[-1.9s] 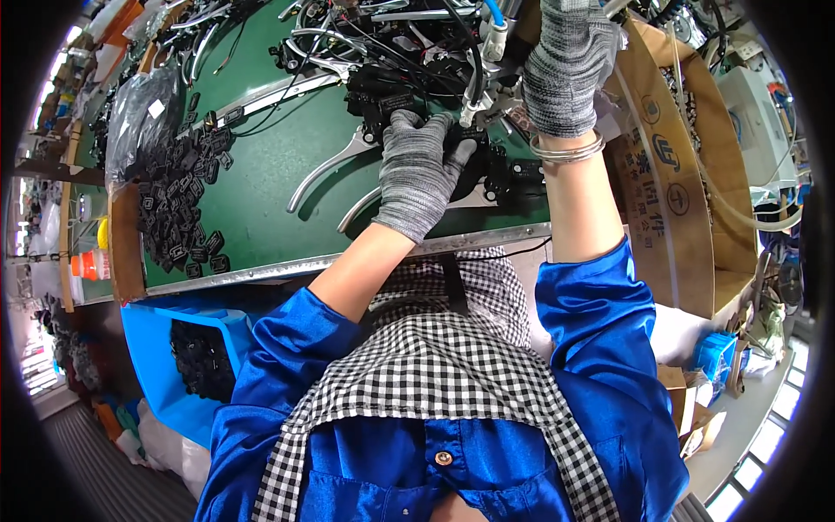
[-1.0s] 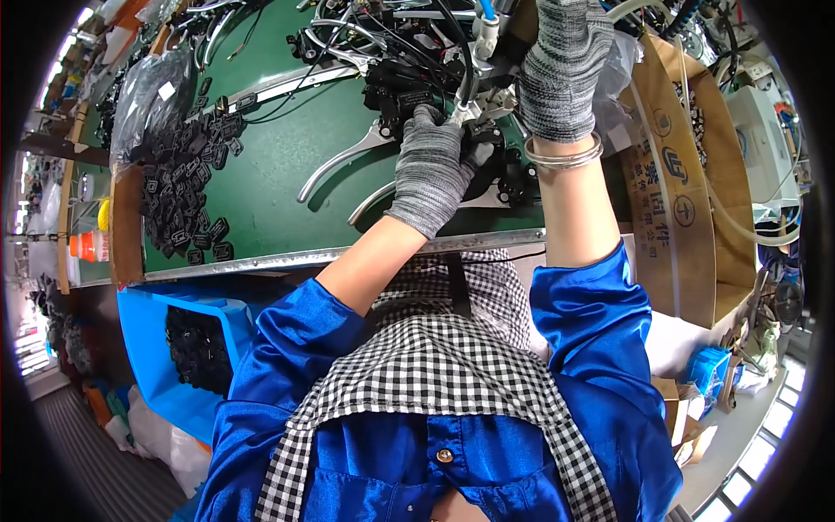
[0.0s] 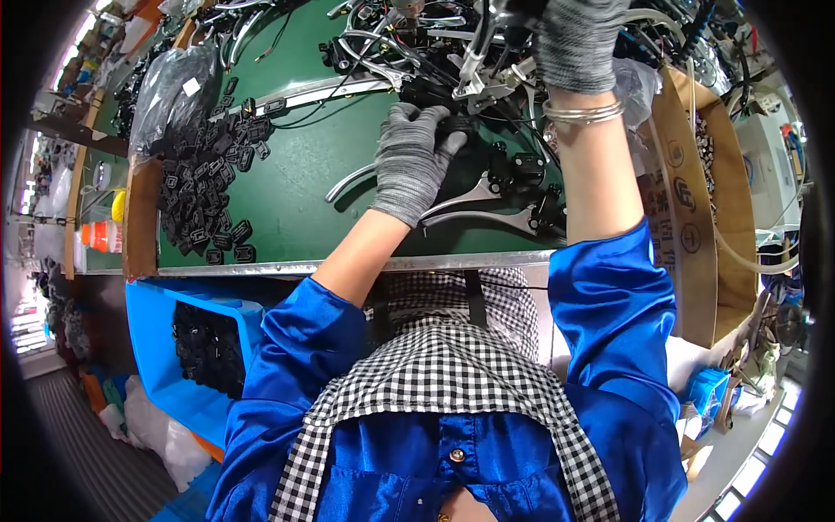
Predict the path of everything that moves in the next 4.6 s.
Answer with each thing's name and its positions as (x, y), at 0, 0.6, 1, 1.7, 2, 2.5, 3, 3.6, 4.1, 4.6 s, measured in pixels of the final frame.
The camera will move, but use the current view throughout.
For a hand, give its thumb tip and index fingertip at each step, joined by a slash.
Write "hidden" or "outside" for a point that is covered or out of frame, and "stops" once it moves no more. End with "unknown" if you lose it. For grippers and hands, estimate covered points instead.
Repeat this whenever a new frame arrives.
gold pneumatic screwdriver: (522, 16) (518, 36) (516, 43) (502, 28) (484, 36) (454, 12) hidden hidden outside outside
bunch of brake lever assemblies: (496, 176) (496, 176) (496, 176) (496, 176) (496, 176) (496, 176) (487, 172) (485, 183) (330, 117) (374, 135)
left hand: (460, 139)/(440, 111) (466, 154)/(450, 123) (466, 153)/(451, 123) (466, 152)/(446, 123) (466, 153)/(449, 122) (456, 154)/(439, 124) (421, 184)/(401, 153) (460, 222)/(459, 190) (389, 211)/(375, 160) (427, 202)/(421, 170)
right hand: outside outside outside outside outside (636, 115)/(616, 95) (608, 104)/(622, 77) (533, 223)/(546, 192) (745, 218)/(751, 201) (674, 212)/(668, 195)

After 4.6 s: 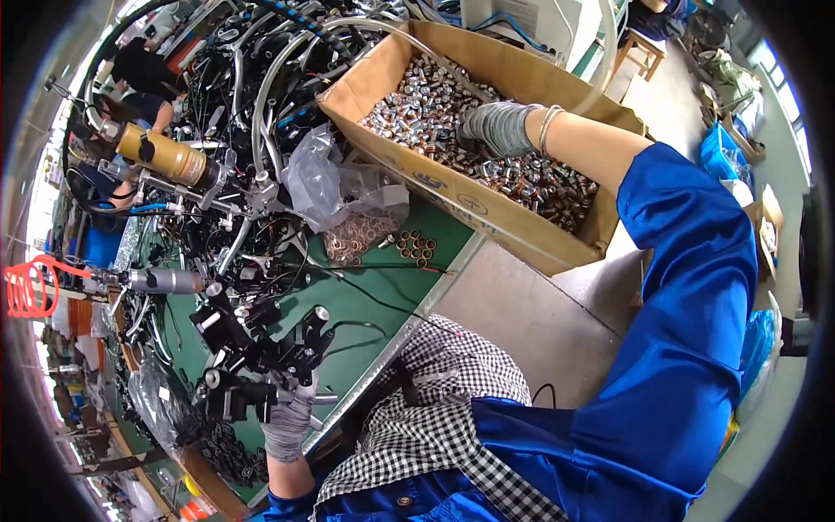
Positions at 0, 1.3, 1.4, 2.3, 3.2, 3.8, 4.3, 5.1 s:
bunch of brake lever assemblies: (258, 359) (278, 327) (282, 326) (279, 329) (300, 326) (313, 309) (330, 328) (344, 327)
small metal fitting with copper washers: hidden (308, 277) (315, 277) (336, 259) (380, 259) (404, 248) (441, 305) (449, 304)
small metal fitting with copper washers: hidden hidden hidden hidden hidden hidden (273, 263) (306, 257)
left hand: (310, 375)/(291, 360) (342, 355)/(329, 343) (347, 356)/(333, 344) (345, 345)/(320, 327) (362, 344)/(318, 309) (360, 339)/(335, 316) (372, 376)/(363, 340) (366, 372)/(364, 347)
right hand: (489, 152)/(472, 147) (329, 278)/(305, 260) (331, 276)/(306, 253) (354, 231)/(340, 219) (402, 124)/(417, 112) (298, 123)/(293, 116) (290, 265)/(261, 250) (293, 246)/(304, 216)

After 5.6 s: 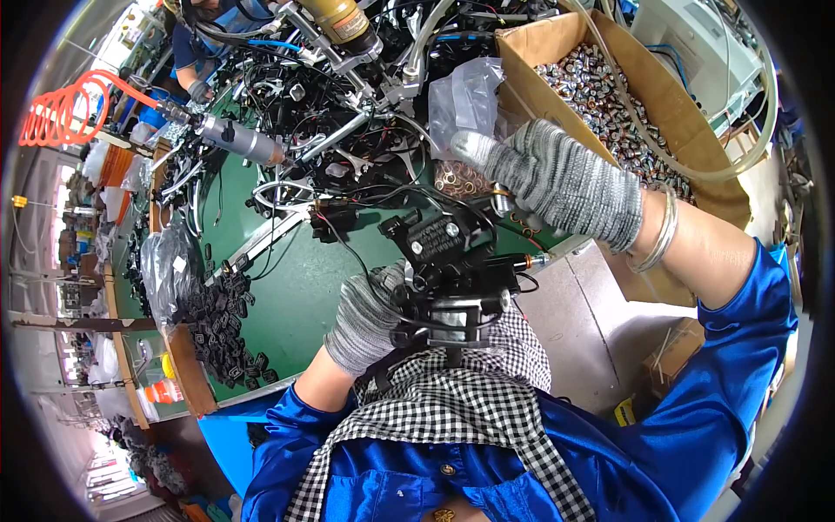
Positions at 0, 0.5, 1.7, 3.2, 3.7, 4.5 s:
bunch of brake lever assemblies: (450, 268) (442, 261) (435, 268) (417, 268) (431, 241) (410, 236)
small metal fitting with copper washers: (536, 261) (550, 262) (548, 287) (509, 277) (534, 242) hidden
small metal fitting with copper washers: (501, 201) (491, 189) (481, 187) (446, 192) (463, 153) (422, 138)
left hand: (428, 313)/(422, 278) (439, 317)/(440, 285) (433, 320)/(440, 297) (429, 305)/(437, 271) (449, 290)/(444, 257) (433, 294)/(419, 247)
right hand: (473, 168)/(456, 142) (477, 153)/(506, 207) (499, 196)/(487, 169) (549, 98)/(540, 89) (557, 80)/(549, 74) (417, 221)/(408, 191)

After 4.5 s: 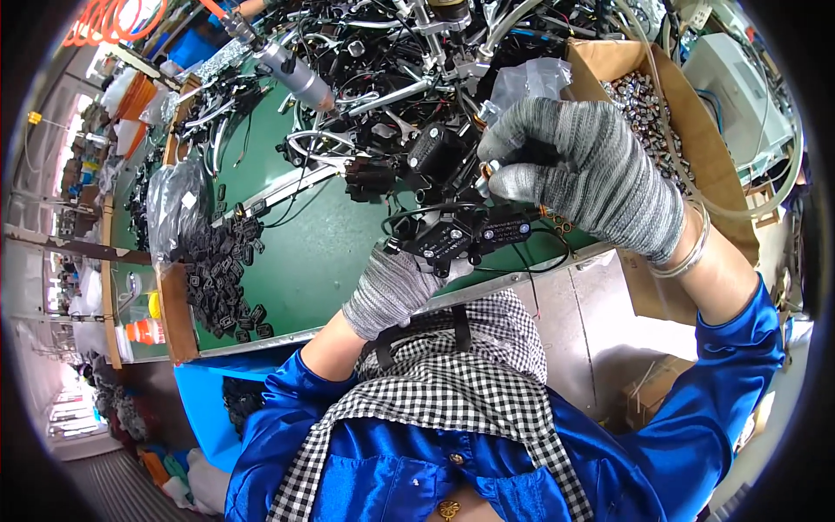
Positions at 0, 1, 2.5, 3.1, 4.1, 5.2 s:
bunch of brake lever assemblies: (450, 209) (442, 198) (179, 94) (224, 96) stops
left hand: (465, 269)/(462, 219) (426, 251)/(422, 236) (192, 113)/(183, 112) (230, 74)/(232, 74) (311, 32)/(300, 32) (328, 143)/(320, 133)
right hand: (499, 181)/(493, 151) (499, 175)/(497, 160) (440, 280)/(451, 281) (436, 265)/(445, 262) (452, 203)/(459, 196) (417, 289)/(428, 281)

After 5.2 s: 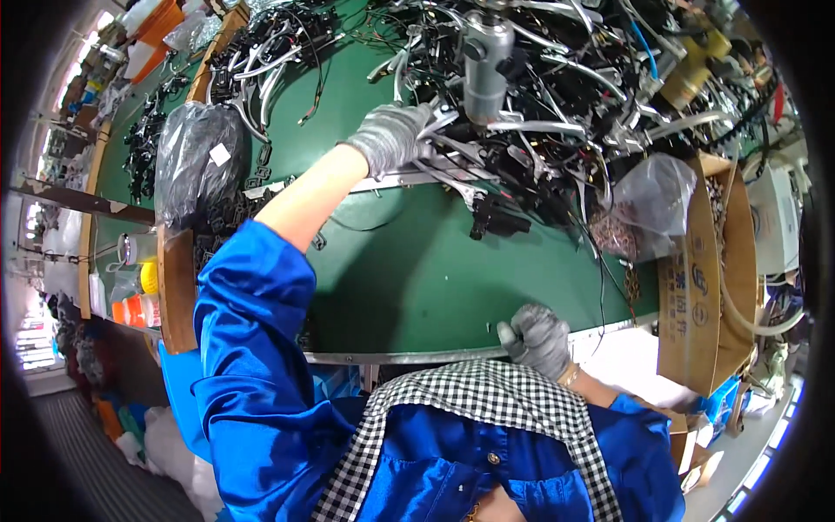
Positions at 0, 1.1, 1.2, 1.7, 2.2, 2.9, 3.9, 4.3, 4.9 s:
black brake assembly with silver lever: hidden (515, 298) (519, 300) (559, 324) (528, 299) hidden (528, 296) stops
black reservoir cap: hidden hidden hidden hidden hidden (317, 212) (471, 251) (508, 268) (504, 255)
left hand: (426, 140)/(416, 125) (440, 240)/(429, 217) (464, 262)/(451, 230) (491, 322)/(478, 305) (413, 303)/(404, 292) (314, 232)/(301, 213) (456, 259)/(453, 229) (487, 264)/(493, 241) (496, 268)/(497, 233)
right hand: (502, 329)/(517, 324) (536, 304)/(535, 276) (539, 307)/(539, 279) (569, 325)/(580, 289) (550, 292)/(545, 274) (327, 216)/(329, 201) (489, 262)/(479, 245) (530, 281)/(524, 263) (520, 255)/(518, 233)

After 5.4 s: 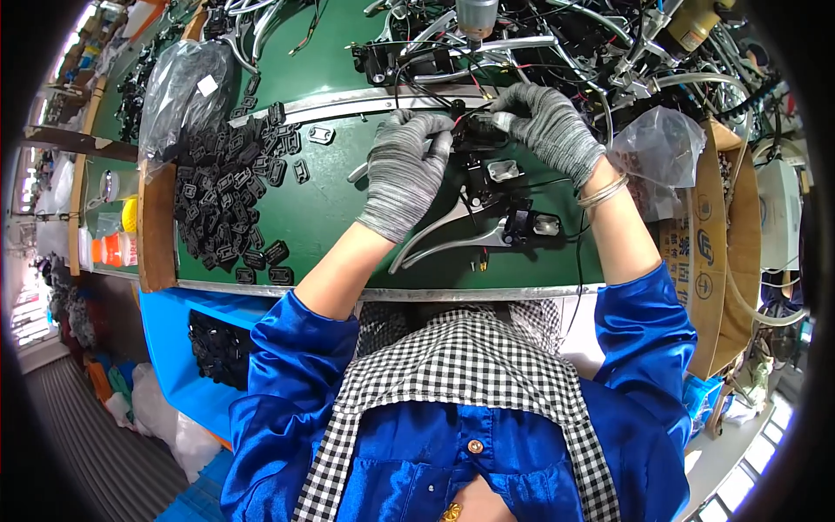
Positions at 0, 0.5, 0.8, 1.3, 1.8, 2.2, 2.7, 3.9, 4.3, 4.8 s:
black reservoir cap: (321, 134) (321, 134) (321, 134) (324, 139) (344, 152) (367, 166) (414, 197) (514, 190) (524, 184) (548, 137)
left hand: (445, 139)/(444, 123) (442, 142)/(440, 117) (420, 157)/(410, 134) (266, 177)/(255, 169) (253, 139)/(245, 125) (251, 136)/(241, 124) (362, 151)/(361, 136) (495, 185)/(500, 161) (510, 194)/(509, 163) (467, 176)/(457, 145)
right hand: (497, 118)/(499, 107) (490, 119)/(488, 110) (408, 96)/(408, 80) (329, 136)/(331, 119) (315, 323)/(279, 273) (363, 328)/(326, 264) (442, 176)/(425, 163) (531, 198)/(534, 171) (543, 180)/(537, 165) (547, 141)/(549, 117)

